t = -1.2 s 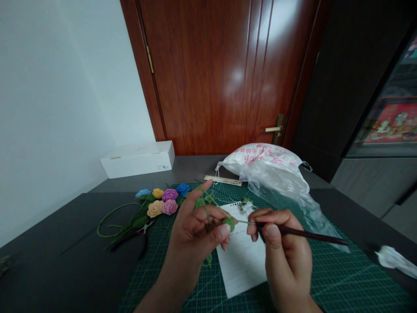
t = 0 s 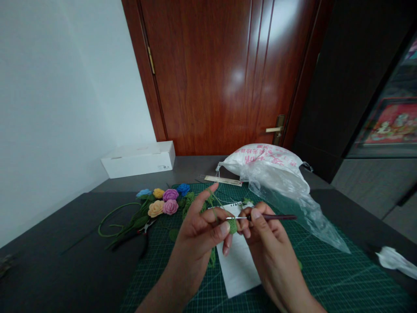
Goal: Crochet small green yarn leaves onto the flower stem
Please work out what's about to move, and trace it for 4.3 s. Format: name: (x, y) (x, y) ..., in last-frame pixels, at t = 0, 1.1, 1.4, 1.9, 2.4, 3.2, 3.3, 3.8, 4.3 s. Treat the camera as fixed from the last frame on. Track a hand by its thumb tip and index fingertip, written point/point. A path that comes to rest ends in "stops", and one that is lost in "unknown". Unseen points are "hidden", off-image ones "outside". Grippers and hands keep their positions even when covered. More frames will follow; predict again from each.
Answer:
crochet hook with dark maroon handle: (262, 217) (262, 217) (269, 218) (267, 215) (270, 214) (300, 229) (302, 233) (309, 256) (296, 271)
small green crocheted piece: (232, 225) (233, 232) (236, 228) (239, 231) (238, 233) (239, 234) (239, 234) (238, 233) (234, 230)
left hand: (231, 222)/(216, 186) (232, 231)/(228, 197) (240, 234)/(217, 189) (236, 227)/(227, 193) (240, 236)/(228, 197) (242, 238)/(228, 199) (241, 238)/(228, 200) (242, 239)/(227, 201) (238, 238)/(216, 195)
right hand: (255, 211)/(252, 223) (265, 209)/(257, 224) (258, 218)/(249, 222) (261, 214)/(253, 218) (268, 216)/(258, 219) (277, 234)/(265, 231) (275, 236)/(263, 233) (271, 250)/(261, 247) (264, 259)/(259, 250)

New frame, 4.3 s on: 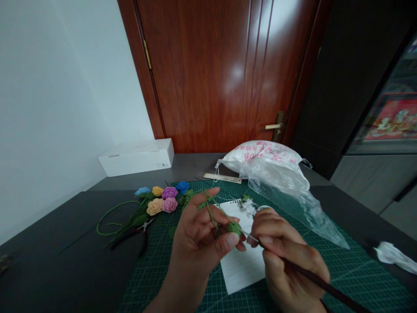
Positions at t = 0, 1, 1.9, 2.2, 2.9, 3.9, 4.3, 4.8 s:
crochet hook with dark maroon handle: (300, 270) (307, 248) (293, 267) (292, 224) (278, 214) (303, 240) (297, 276) (296, 276)
left hand: (239, 236)/(215, 193) (240, 228)/(214, 186) (239, 230)/(233, 196) (231, 225)/(230, 192) (246, 239)/(227, 194) (239, 232)/(225, 206) (240, 232)/(225, 208) (241, 238)/(236, 204)
right hand: (266, 258)/(261, 250) (274, 238)/(267, 237) (253, 236)/(249, 244) (282, 223)/(275, 224) (270, 217)/(261, 219) (269, 239)/(260, 237) (262, 261)/(254, 253) (263, 263)/(249, 257)

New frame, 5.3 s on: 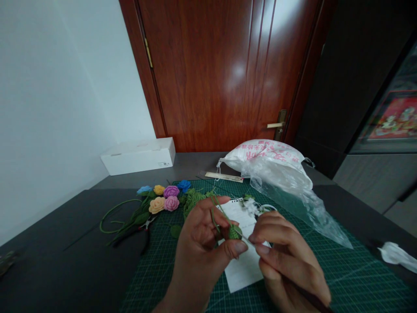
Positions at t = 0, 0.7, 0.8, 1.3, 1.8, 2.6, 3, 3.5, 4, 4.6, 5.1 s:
crochet hook with dark maroon handle: (290, 278) (267, 273) (277, 271) (289, 220) (277, 210) (264, 213) (258, 209) (257, 215) (241, 282) (238, 231) (243, 249)
small green crocheted piece: (235, 233) (235, 227) (235, 225) (235, 227) (238, 228) (234, 230) (238, 225) (238, 228) (217, 285) (215, 216) (221, 228)
tuft of white fiber stuffing: (249, 207) (249, 207) (249, 207) (249, 207) (249, 207) (249, 207) (249, 207) (249, 207) (249, 207) (248, 207) (237, 224)
left hand: (249, 243)/(227, 203) (241, 230)/(216, 187) (241, 229)/(211, 182) (241, 230)/(217, 181) (235, 226)/(224, 185) (232, 220)/(234, 192) (238, 220)/(234, 193) (245, 235)/(222, 185) (226, 282)/(210, 250) (228, 223)/(223, 193) (228, 232)/(229, 208)
right hand: (259, 265)/(257, 257) (252, 249)/(251, 259) (258, 250)/(257, 255) (275, 216)/(264, 224) (272, 206)/(265, 220) (264, 204)/(266, 223) (255, 203)/(253, 218) (249, 214)/(245, 225) (242, 287)/(234, 300) (241, 204)/(241, 196) (230, 218)/(231, 218)

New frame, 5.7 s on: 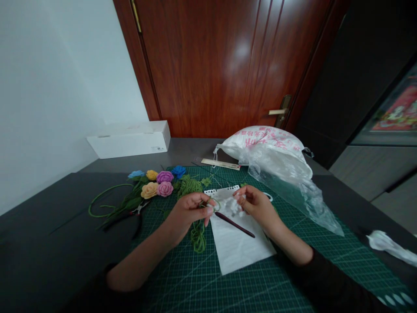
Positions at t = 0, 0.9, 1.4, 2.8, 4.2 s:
crochet hook with dark maroon handle: (229, 221) (235, 232) (228, 221) (236, 240) (229, 234)
small green crocheted piece: (210, 207) (212, 211) (206, 207) (214, 216) (213, 214)
tuft of white fiber stuffing: (233, 207) (221, 209) (242, 193) (242, 198) (232, 200)
left hand: (216, 210)/(216, 207) (214, 213)/(214, 211) (209, 207)/(209, 207) (222, 219)/(220, 219) (221, 218)/(218, 191)
right hand: (232, 197)/(235, 199) (221, 216)/(218, 215) (250, 182)/(246, 191) (251, 192)/(245, 188) (235, 201)/(240, 203)

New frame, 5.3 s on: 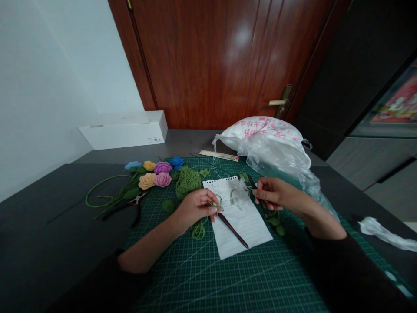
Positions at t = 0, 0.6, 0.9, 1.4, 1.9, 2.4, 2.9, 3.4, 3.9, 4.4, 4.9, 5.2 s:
crochet hook with dark maroon handle: (229, 225) (229, 226) (229, 226) (229, 229) (228, 228) (227, 227) (229, 224) (232, 214) (231, 210) (233, 214) (231, 209) (232, 210)
small green crocheted piece: (214, 206) (214, 208) (214, 207) (216, 209) (215, 209) (214, 206) (213, 201) (211, 197) (211, 197) (214, 197) (211, 194) (210, 193)
tuft of white fiber stuffing: (238, 193) (238, 193) (238, 193) (223, 192) (222, 192) (237, 186) stops
black tweezers: (255, 189) (249, 186) (246, 188) (239, 191) (237, 192) (244, 188) (225, 205) (230, 203) (229, 201) (229, 196) (230, 197) (232, 202)
left hand: (223, 210)/(217, 205) (222, 212)/(217, 208) (222, 214)/(217, 208) (221, 216)/(216, 204) (219, 216)/(217, 204) (219, 214)/(217, 206) (217, 209)/(215, 196) (216, 202)/(211, 193) (216, 201)/(212, 194) (218, 202)/(212, 195) (213, 195)/(209, 191) (212, 194)/(207, 190)
right hand: (249, 194)/(260, 195) (240, 190)/(246, 188) (237, 190)/(245, 191) (230, 191)/(237, 193) (228, 191)/(235, 195) (238, 188)/(242, 191) (219, 214)/(220, 202) (220, 204)/(227, 209) (218, 201)/(230, 208) (222, 198)/(226, 207) (221, 200)/(228, 208) (219, 206)/(229, 210)

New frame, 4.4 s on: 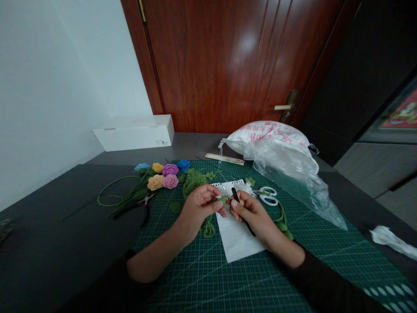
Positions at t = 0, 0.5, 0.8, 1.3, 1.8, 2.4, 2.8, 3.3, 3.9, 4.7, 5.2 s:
crochet hook with dark maroon handle: (241, 217) (239, 211) (240, 213) (240, 213) (241, 213) (239, 208) (259, 210) (248, 214) (246, 211) (234, 233) (235, 233)
small green crocheted piece: (222, 199) (220, 196) (218, 195) (218, 196) (219, 196) (229, 209) (246, 213) (233, 211) (233, 208) (225, 210) (222, 204)
black tweezers: (237, 199) (238, 200) (239, 205) (238, 205) (238, 204) (242, 205) (255, 197) (244, 199) (251, 204) (242, 229) (243, 232)
left hand: (227, 204)/(220, 197) (222, 197)/(217, 194) (220, 196)/(215, 192) (220, 195)/(216, 193) (222, 197)/(217, 194) (218, 193)/(216, 196) (211, 184)/(208, 191) (218, 196)/(222, 190) (236, 211)/(228, 208) (228, 201)/(227, 207) (230, 206)/(232, 202)
right hand: (231, 200)/(234, 209) (230, 202)/(236, 211) (228, 208)/(237, 213) (228, 207)/(238, 214) (228, 205)/(236, 213) (228, 205)/(233, 208) (246, 203)/(246, 208) (235, 205)/(236, 207) (238, 204)/(240, 204) (223, 234)/(220, 237) (227, 239)/(223, 234)

